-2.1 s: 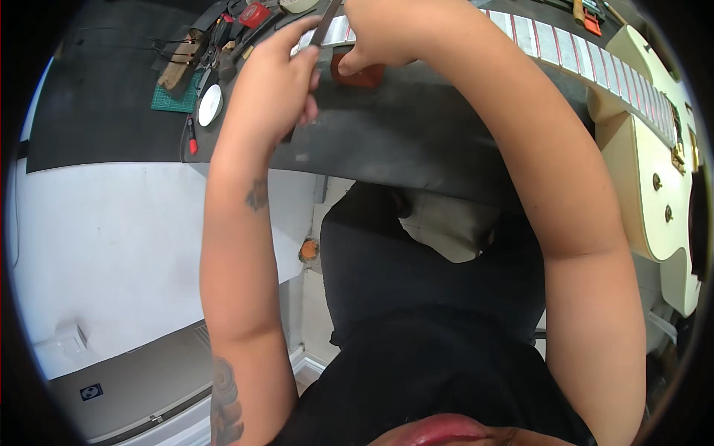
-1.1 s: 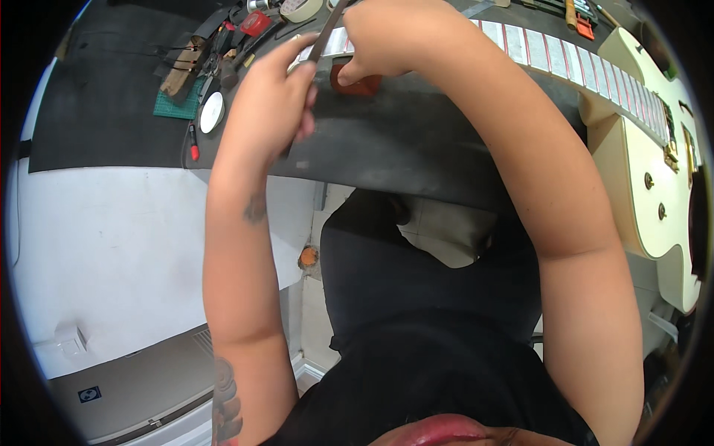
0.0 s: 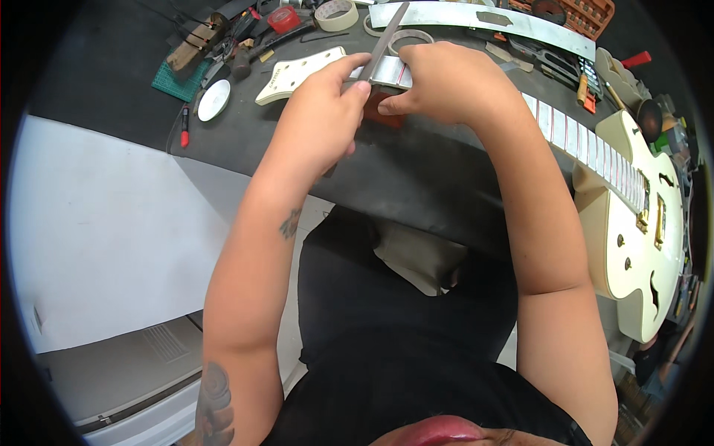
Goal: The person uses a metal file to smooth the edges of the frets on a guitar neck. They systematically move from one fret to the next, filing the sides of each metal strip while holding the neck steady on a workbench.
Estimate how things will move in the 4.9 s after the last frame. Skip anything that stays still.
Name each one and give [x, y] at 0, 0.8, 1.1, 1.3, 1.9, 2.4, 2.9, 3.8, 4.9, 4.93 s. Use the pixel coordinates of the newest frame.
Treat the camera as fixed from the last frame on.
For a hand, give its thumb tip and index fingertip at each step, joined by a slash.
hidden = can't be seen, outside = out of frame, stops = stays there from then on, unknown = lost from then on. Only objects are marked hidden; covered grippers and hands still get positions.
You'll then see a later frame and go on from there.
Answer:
long metal file: [366, 75] [338, 157] [358, 119] [344, 146] [362, 92] [361, 98] [315, 194] [360, 98] [362, 75] [362, 87]
left hand: [365, 95]/[367, 70] [326, 196]/[332, 150] [344, 154]/[353, 118] [326, 196]/[332, 151] [355, 113]/[362, 82] [352, 124]/[357, 89] [298, 262]/[300, 218] [351, 121]/[353, 93] [350, 109]/[352, 80] [347, 127]/[349, 95]

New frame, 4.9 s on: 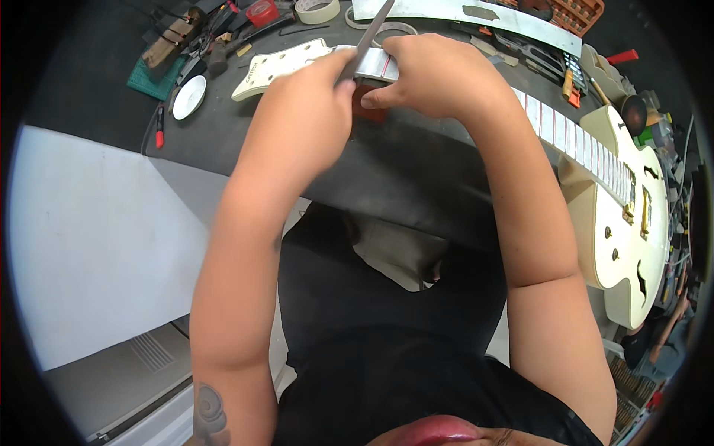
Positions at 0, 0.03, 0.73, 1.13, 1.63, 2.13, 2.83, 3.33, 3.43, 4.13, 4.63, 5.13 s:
long metal file: [351, 67] [351, 79] [321, 173] [334, 194] [383, 66] [374, 68] [347, 174] [346, 171] [360, 130] [375, 73] [375, 70] [374, 76]
left hand: [338, 102]/[340, 72] [334, 120]/[337, 87] [308, 229]/[311, 180] [316, 266]/[320, 206] [366, 103]/[374, 68] [362, 100]/[364, 67] [329, 229]/[338, 176] [327, 229]/[339, 174] [335, 190]/[349, 136] [366, 105]/[369, 73] [366, 98]/[366, 67] [364, 106]/[365, 75]
right hand: [376, 106]/[402, 73] [379, 105]/[406, 73] [389, 104]/[415, 73] [403, 99]/[435, 66] [412, 97]/[433, 99] [425, 93]/[426, 84] [421, 95]/[426, 86] [429, 94]/[431, 87] [429, 96]/[430, 88] [426, 92]/[427, 83] stops

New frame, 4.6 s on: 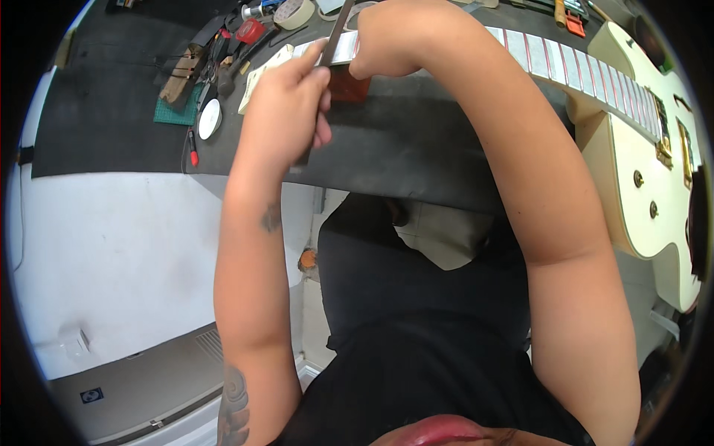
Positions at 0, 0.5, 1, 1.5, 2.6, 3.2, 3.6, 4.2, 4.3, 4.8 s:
long metal file: [326, 59] [324, 66] [325, 68] [307, 172] [324, 117] [321, 72] [301, 182] [330, 58] [327, 92] [326, 99]
left hand: [320, 88]/[323, 59] [317, 96]/[322, 67] [319, 101]/[322, 71] [290, 240]/[289, 192] [314, 165]/[316, 125] [316, 98]/[321, 70] [292, 235]/[289, 197] [329, 75]/[331, 50] [321, 122]/[322, 85] [317, 135]/[321, 87]
right hand: [373, 66]/[387, 57] [373, 64]/[384, 54] [377, 62]/[389, 54] [385, 65]/[404, 62] [386, 66]/[405, 64] [382, 64]/[402, 63] [386, 65]/[406, 61] stops

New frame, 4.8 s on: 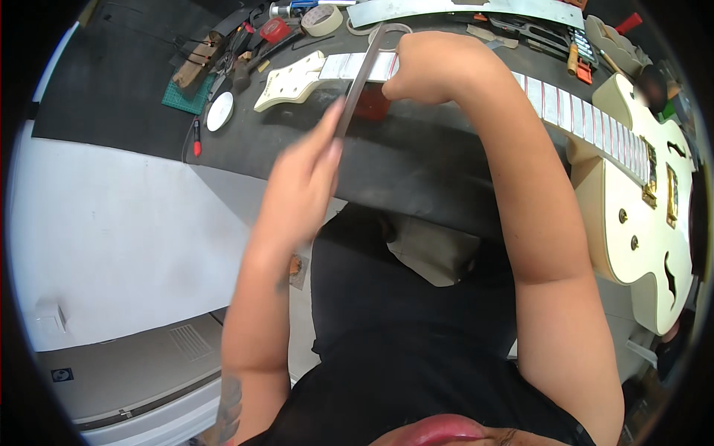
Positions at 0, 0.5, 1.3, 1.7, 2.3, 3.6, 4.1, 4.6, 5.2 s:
long metal file: [346, 115] [305, 207] [313, 149] [340, 122] [359, 76] [338, 139] [340, 137] [339, 133] [354, 80]
left hand: [334, 148]/[342, 103] [309, 266]/[301, 208] [309, 196]/[313, 151] [333, 143]/[344, 111] [354, 94]/[361, 66] [335, 175]/[339, 130] [335, 177]/[336, 131] [334, 171]/[338, 125] [351, 111]/[352, 79]

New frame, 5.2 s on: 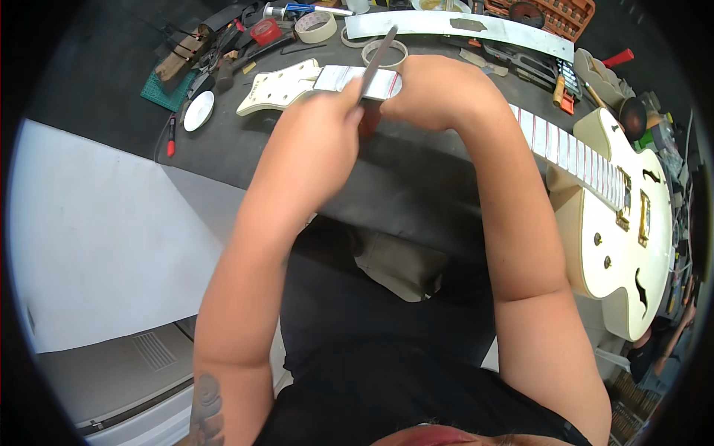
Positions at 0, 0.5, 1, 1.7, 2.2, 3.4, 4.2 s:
long metal file: [360, 93] [361, 92] [360, 99] [312, 208] [320, 214] [358, 159] [374, 93]
left hand: [353, 124]/[357, 92] [351, 114]/[361, 80] [349, 136]/[355, 104] [307, 271]/[301, 220] [299, 275]/[293, 232] [343, 208]/[349, 159] [365, 122]/[369, 90]
right hand: [400, 110]/[419, 100] [400, 109]/[424, 107] [403, 109]/[423, 105] [410, 110]/[429, 98] [418, 117]/[434, 109] [416, 118]/[430, 111] [411, 120]/[426, 114]

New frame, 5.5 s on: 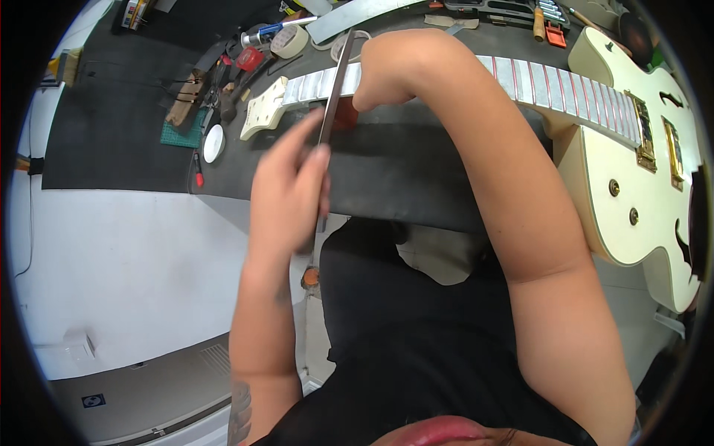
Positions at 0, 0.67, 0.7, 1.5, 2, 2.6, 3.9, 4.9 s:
long metal file: [329, 120] [331, 135] [327, 159] [323, 116] [326, 100] [355, 216] [326, 176] [323, 176]
left hand: [326, 156]/[325, 121] [327, 172]/[329, 133] [323, 202]/[323, 161] [329, 129]/[328, 103] [327, 129]/[323, 99] [339, 246]/[343, 212] [322, 206]/[319, 167] [319, 213]/[317, 173]
right hand: [378, 102]/[398, 91] [386, 99]/[405, 91] [384, 99]/[403, 91] [378, 101]/[402, 92] [376, 103]/[400, 95] [383, 100]/[409, 90] [384, 100]/[410, 84] [383, 101]/[411, 84]

